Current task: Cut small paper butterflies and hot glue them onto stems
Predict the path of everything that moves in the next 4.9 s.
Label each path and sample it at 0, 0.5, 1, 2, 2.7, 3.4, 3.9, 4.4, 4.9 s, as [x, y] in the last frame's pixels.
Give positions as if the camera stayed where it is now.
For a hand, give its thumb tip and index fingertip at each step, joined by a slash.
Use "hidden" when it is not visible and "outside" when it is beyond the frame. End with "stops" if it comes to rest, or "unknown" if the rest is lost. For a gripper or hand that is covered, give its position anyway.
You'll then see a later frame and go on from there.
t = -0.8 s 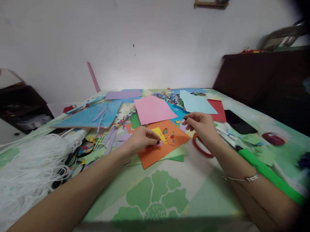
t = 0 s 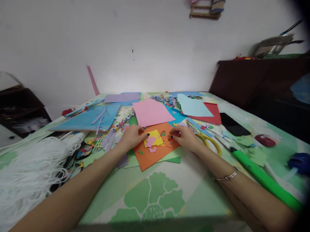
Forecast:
yellow paper square: [155, 137] [152, 136] [144, 128] [138, 121] [138, 124] stops
lilac paper strip: [123, 139] [123, 139] [123, 139] [123, 139] [132, 130] [154, 139] stops
left hand: [148, 135]/[145, 134] [147, 135]/[144, 130] [134, 125]/[137, 123] [128, 121]/[127, 118] [135, 133]/[137, 132] [158, 144]/[158, 144] [164, 143]/[161, 145] [164, 142]/[163, 145] [164, 144]/[163, 144]
right hand: [176, 136]/[169, 135] [181, 128]/[176, 125] [224, 109]/[225, 102] [197, 127]/[193, 124] [189, 119]/[185, 116] [161, 142]/[161, 141] [162, 138]/[164, 142] [162, 139]/[162, 138] [162, 140]/[163, 139]

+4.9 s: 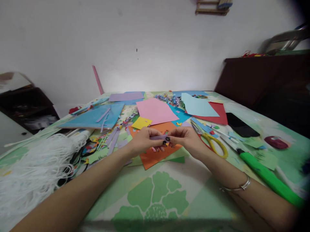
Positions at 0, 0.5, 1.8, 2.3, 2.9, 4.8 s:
lilac paper strip: [160, 138] [160, 139] [161, 147] [161, 153] [164, 147] [154, 115]
scissors with red and yellow handles: [207, 139] [207, 139] [207, 139] [207, 139] [207, 139] [204, 114]
left hand: [168, 144]/[167, 144] [168, 145]/[168, 144] [165, 140]/[166, 143] [160, 143]/[164, 145] [158, 139]/[162, 141] [155, 121]/[153, 121]
right hand: [166, 139]/[167, 138] [167, 139]/[168, 139] [166, 141]/[169, 135] [171, 145]/[168, 141] [171, 140]/[170, 136] [202, 115]/[196, 109]

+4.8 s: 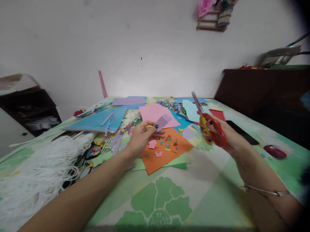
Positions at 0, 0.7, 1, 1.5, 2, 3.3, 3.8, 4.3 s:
lilac paper strip: [162, 122] [164, 121] [164, 122] [164, 122] [163, 122] [161, 129] [158, 131] [160, 129]
scissors with red and yellow handles: [206, 121] [181, 146] [180, 146] [179, 145] [179, 145] [183, 139] [181, 141] [179, 142]
left hand: [160, 126]/[157, 126] [161, 125]/[162, 128] [161, 127]/[162, 128] [161, 126]/[161, 128] [161, 126]/[161, 127] [164, 131]/[164, 130] [164, 134]/[162, 134] [166, 132]/[162, 133]
right hand: [204, 122]/[198, 116] [174, 156]/[173, 148] [173, 156]/[172, 148] [173, 159]/[173, 149] [173, 160]/[172, 148] [175, 148]/[174, 139] [173, 150]/[172, 138] [173, 154]/[173, 138]

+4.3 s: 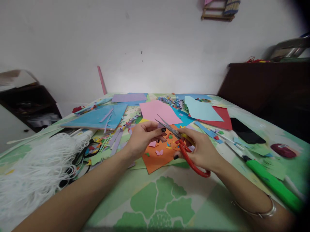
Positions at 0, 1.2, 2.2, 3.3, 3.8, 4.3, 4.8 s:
left hand: [167, 130]/[163, 130] [168, 132]/[165, 131] [165, 129]/[163, 128] [164, 129]/[161, 124] [165, 133]/[163, 128] [165, 131]/[160, 126] [165, 132]/[161, 127]

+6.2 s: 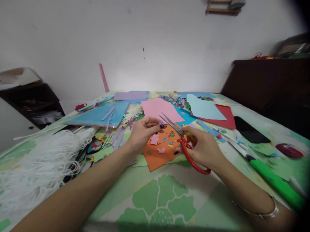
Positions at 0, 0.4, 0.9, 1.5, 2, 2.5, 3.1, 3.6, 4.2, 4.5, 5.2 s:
left hand: [164, 128]/[161, 123] [164, 130]/[162, 123] [165, 130]/[163, 123] [162, 130]/[161, 121] [161, 128]/[158, 118] stops
right hand: [177, 146]/[179, 134] [175, 149]/[178, 137] [175, 149]/[178, 138] [175, 149]/[178, 137] [175, 149]/[178, 137] [175, 149]/[178, 137] [175, 149]/[178, 138] [175, 150]/[177, 138] [172, 151]/[175, 139] stops

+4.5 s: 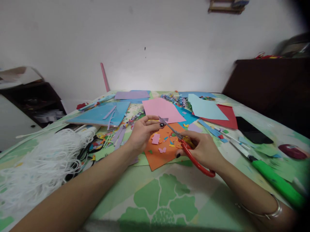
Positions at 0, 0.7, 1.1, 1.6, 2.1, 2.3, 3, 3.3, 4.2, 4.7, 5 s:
left hand: [164, 125]/[159, 119] [163, 125]/[158, 118] [161, 125]/[157, 118] [161, 124]/[157, 117] [160, 124]/[156, 117] [160, 124]/[155, 117] [158, 125]/[155, 117] stops
right hand: [174, 150]/[177, 139] [174, 152]/[176, 138] [174, 152]/[176, 139] [174, 151]/[177, 137] [174, 151]/[177, 136] [174, 152]/[177, 137] [174, 151]/[178, 137] [176, 148]/[179, 137] [178, 146]/[181, 138] [182, 145]/[181, 137] [183, 145]/[181, 137]

